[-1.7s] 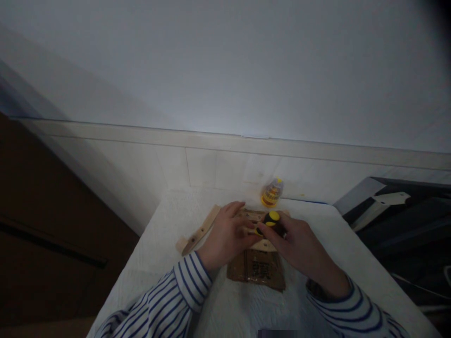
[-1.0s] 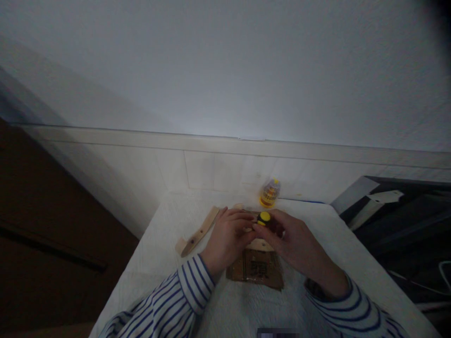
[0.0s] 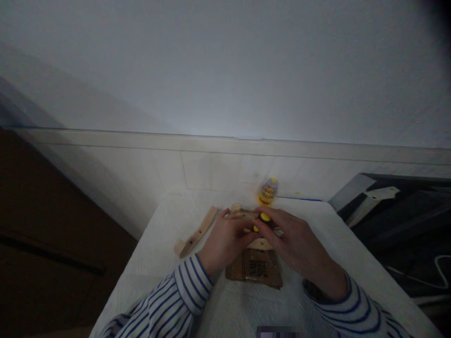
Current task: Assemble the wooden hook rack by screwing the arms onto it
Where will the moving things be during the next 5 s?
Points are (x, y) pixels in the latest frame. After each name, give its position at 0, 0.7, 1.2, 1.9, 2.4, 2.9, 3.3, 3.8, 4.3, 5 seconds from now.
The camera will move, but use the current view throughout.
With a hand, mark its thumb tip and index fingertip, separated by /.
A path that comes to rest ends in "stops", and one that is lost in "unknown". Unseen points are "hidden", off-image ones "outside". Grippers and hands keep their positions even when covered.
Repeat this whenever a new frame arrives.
left hand: (259, 234)/(262, 233) (261, 235)/(268, 233) (259, 236)/(268, 234) (259, 234)/(267, 229) (260, 233)/(272, 231) (258, 234)/(270, 230) stops

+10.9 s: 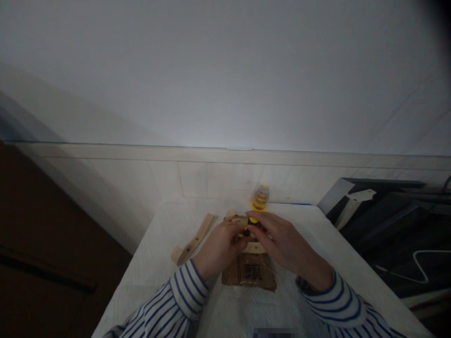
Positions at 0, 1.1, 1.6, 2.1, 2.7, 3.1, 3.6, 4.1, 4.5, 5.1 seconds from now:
left hand: (249, 239)/(255, 236) (248, 237)/(255, 236) (249, 238)/(257, 236) (247, 239)/(257, 236) (248, 238)/(255, 226) (248, 238)/(253, 237) (249, 238)/(256, 238) (248, 239)/(258, 237) (248, 239)/(256, 238) (249, 239)/(258, 233)

